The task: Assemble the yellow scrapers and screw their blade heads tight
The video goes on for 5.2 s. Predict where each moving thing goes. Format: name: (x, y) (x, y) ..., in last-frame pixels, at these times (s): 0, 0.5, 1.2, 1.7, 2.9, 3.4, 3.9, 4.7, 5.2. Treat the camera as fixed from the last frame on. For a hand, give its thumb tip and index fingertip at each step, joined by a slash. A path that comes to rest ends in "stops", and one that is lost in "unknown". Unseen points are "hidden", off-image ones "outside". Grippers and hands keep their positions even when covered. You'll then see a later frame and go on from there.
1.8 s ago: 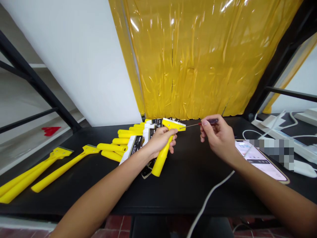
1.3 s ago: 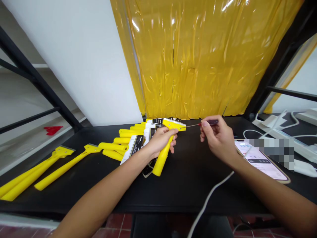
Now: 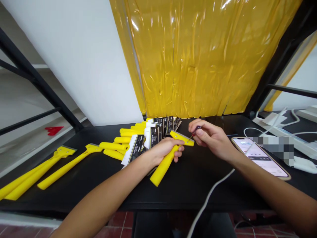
yellow scraper handle: (168, 159) (169, 161) (171, 161) (170, 162) (170, 160) (167, 148) (170, 151) (170, 152) (171, 157)
small dark red screwdriver: (194, 133) (192, 134) (194, 132) (192, 133) (191, 132) (203, 119) (202, 121) (193, 128) (195, 130)
yellow clamp plate: (181, 139) (181, 140) (180, 140) (181, 141) (180, 141) (180, 129) (185, 135) (184, 137) (191, 145)
metal scraper blade: (183, 136) (183, 137) (182, 136) (183, 137) (182, 139) (182, 125) (187, 132) (185, 134) (193, 142)
left hand: (186, 143)/(183, 144) (187, 145)/(184, 146) (186, 145)/(183, 146) (186, 146)/(184, 147) (184, 147)/(183, 147) (179, 131)/(180, 131) (184, 137)/(186, 138) (183, 138)/(184, 139) (188, 144)/(187, 147)
right hand: (196, 130)/(191, 132) (198, 126)/(193, 127) (196, 127)/(193, 124) (196, 126)/(189, 127) (195, 125)/(189, 123) (210, 116)/(205, 113) (211, 118)/(206, 115) (199, 128)/(195, 126) (200, 128)/(195, 127)

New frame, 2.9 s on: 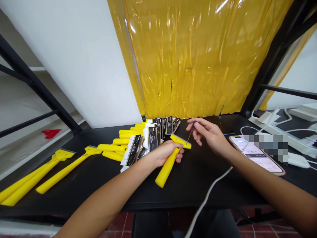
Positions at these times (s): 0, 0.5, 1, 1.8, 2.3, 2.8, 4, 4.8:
yellow scraper handle: (170, 160) (168, 149) (171, 151) (170, 153) (172, 156) (174, 158) (176, 160) (176, 160)
small dark red screwdriver: (191, 132) (202, 119) (201, 121) (192, 128) (194, 130) (194, 129) (191, 131) (194, 130)
yellow clamp plate: (180, 141) (180, 129) (184, 135) (184, 137) (190, 144) stops
metal scraper blade: (182, 139) (182, 126) (186, 132) (185, 134) (193, 141) stops
left hand: (184, 147)/(183, 147) (179, 131)/(180, 132) (184, 137)/(186, 138) (183, 138)/(183, 139) (188, 144)/(187, 147) (189, 143)/(187, 146) (190, 144)/(187, 142) (190, 144)/(187, 142)
right hand: (194, 125)/(188, 124) (209, 116)/(203, 113) (209, 118)/(205, 115) (199, 128)/(194, 126) (199, 128)/(195, 127) (201, 125)/(195, 124) (196, 127)/(190, 126) (200, 124)/(193, 122)

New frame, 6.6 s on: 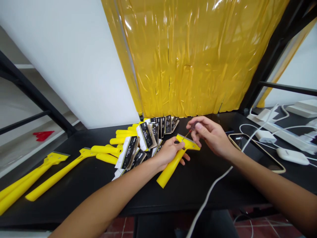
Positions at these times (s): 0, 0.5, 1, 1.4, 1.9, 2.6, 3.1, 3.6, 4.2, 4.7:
yellow scraper handle: (175, 160) (176, 160) (175, 160) (173, 156) (173, 146) (172, 146) (169, 147) (163, 153) (161, 160) (164, 163)
small dark red screwdriver: (191, 130) (192, 129) (192, 129) (213, 113) (210, 111) hidden hidden hidden hidden hidden
yellow clamp plate: (188, 143) (189, 143) (189, 144) (188, 138) (193, 141) (192, 144) (195, 143) (195, 143) (193, 134) (194, 124)
metal scraper blade: (190, 140) (191, 140) (191, 141) (189, 134) (196, 140) (196, 143) (199, 143) (199, 143) (195, 136) (192, 147)
left hand: (187, 143)/(185, 142) (188, 143)/(185, 142) (188, 144)/(186, 143) (185, 139)/(185, 137) (189, 145)/(199, 142) (186, 148)/(191, 140) (182, 147)/(187, 139) (173, 149)/(177, 134) (173, 151)/(176, 137) (180, 146)/(177, 134)
right hand: (196, 126)/(190, 125) (194, 127)/(190, 125) (194, 127)/(190, 122) (222, 107)/(219, 105) (211, 110)/(207, 107) (198, 159)/(189, 137) (199, 155)/(192, 133) (195, 138)/(195, 134) (192, 142)/(188, 124) (195, 126)/(190, 120)

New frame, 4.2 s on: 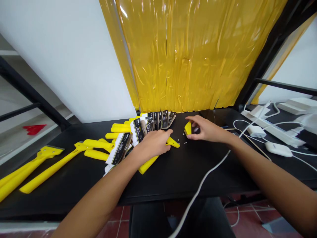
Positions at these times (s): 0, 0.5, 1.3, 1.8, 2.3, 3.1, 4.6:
yellow scraper handle: (157, 153) (160, 157) (159, 157) (164, 149) (166, 148) (158, 144) (155, 151)
yellow clamp plate: (188, 128) (190, 119) (197, 130) (201, 137) (201, 137) (201, 137) hidden
metal scraper blade: (191, 131) (187, 141) (186, 141) (186, 140) (187, 141) (182, 121) (175, 132)
left hand: (169, 146)/(172, 132) (176, 140)/(174, 129) (169, 146)/(167, 136) (173, 138)/(167, 121) (176, 138)/(169, 123) (177, 128)/(174, 133) (178, 133)/(175, 141)
right hand: (187, 137)/(184, 120) (191, 121)/(187, 115) (188, 140)/(184, 140) (189, 140)/(186, 137) (193, 140)/(195, 139) (185, 128)/(184, 127) (177, 139)/(178, 139)

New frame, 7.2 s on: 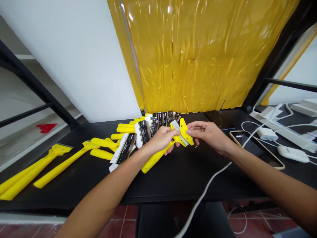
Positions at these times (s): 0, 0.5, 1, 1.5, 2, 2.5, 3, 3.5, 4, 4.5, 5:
yellow clamp plate: (186, 132) (183, 133) (182, 135) (182, 135) (177, 134) (178, 141) (178, 139) (180, 140) stops
metal scraper blade: (179, 132) (180, 131) (186, 133) (186, 134) (181, 132) (183, 140) (183, 138) (184, 140) stops
small silver screw: (189, 135) (189, 135) (189, 135) (189, 135) (189, 135) (186, 141) (187, 133) (177, 132) hidden hidden hidden
left hand: (181, 132)/(180, 139) (178, 132)/(181, 138) (189, 138)/(184, 143) (185, 138)/(183, 143) (180, 136)/(178, 142) (182, 143)/(177, 151) (182, 142)/(178, 149) (182, 141)/(178, 149) (185, 142)/(183, 148) (185, 141)/(180, 150) (184, 141)/(181, 149)
right hand: (186, 132)/(186, 129) (184, 135)/(184, 131) (182, 138)/(184, 134) (184, 135)/(185, 137) (190, 131)/(189, 131) (185, 144)/(184, 141) (186, 133)/(187, 135) (176, 133)/(175, 133) (177, 133)/(178, 125) (178, 133)/(178, 134) (180, 133)/(178, 135)

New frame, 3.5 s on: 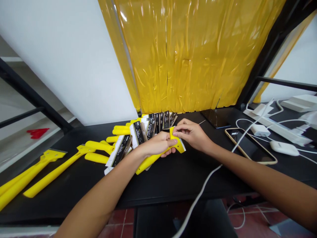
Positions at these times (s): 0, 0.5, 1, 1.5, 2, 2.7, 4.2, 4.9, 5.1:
yellow scraper handle: (156, 154) (157, 155) (158, 155) (158, 156) (158, 156) (158, 155) (158, 156) (157, 153) (161, 149)
metal scraper blade: (181, 141) (183, 140) (185, 141) (183, 140) (183, 139) (183, 139) (182, 140) (182, 139) (185, 135)
left hand: (179, 142)/(175, 150) (182, 142)/(181, 148) (182, 142)/(178, 150) (181, 141)/(178, 149) (184, 141)/(178, 150) (182, 141)/(177, 147) (181, 142)/(176, 149) (179, 141)/(179, 141) (176, 136)/(174, 122)
right hand: (173, 134)/(172, 134) (174, 134)/(175, 126) (175, 134)/(174, 135) (177, 134)/(175, 135) (177, 133)/(176, 135) (176, 133)/(177, 126) (175, 135)/(177, 132) (174, 136)/(173, 135) (176, 131)/(176, 132)

